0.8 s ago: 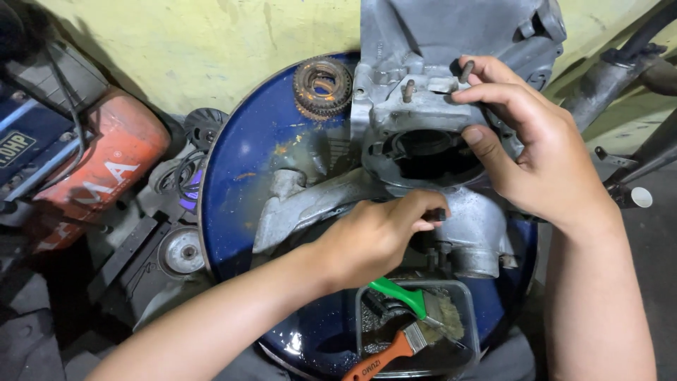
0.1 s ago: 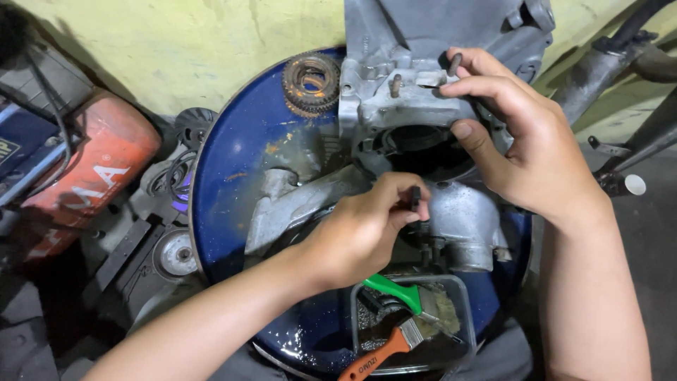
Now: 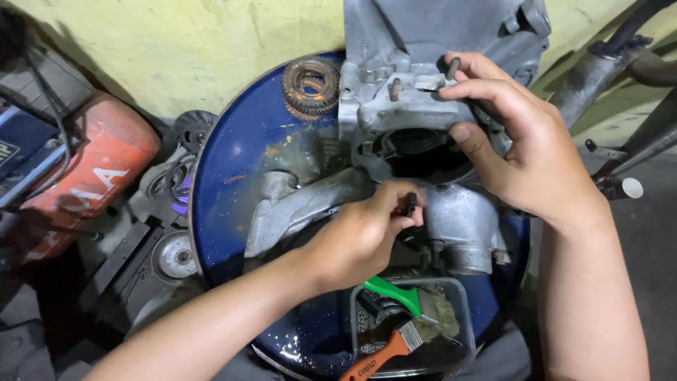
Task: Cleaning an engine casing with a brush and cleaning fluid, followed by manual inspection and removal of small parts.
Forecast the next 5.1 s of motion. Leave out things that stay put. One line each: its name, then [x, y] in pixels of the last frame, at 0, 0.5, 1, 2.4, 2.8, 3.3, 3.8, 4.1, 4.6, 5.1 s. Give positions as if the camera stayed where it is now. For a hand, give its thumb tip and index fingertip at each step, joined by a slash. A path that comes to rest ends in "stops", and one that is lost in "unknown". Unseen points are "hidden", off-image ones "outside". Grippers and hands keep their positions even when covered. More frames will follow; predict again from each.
dark threaded metal stud: [409, 204] [398, 190] [407, 197] [410, 196] [406, 191] [410, 200] [419, 209] [418, 207] [424, 196] [406, 188]
left hand: [405, 217]/[416, 200] [398, 209]/[405, 192] [403, 215]/[415, 195] [403, 209]/[414, 190] [402, 207]/[412, 188] [403, 213]/[416, 193] [410, 230]/[426, 207] [411, 227]/[426, 206] [413, 219]/[424, 203] [399, 202]/[412, 189]

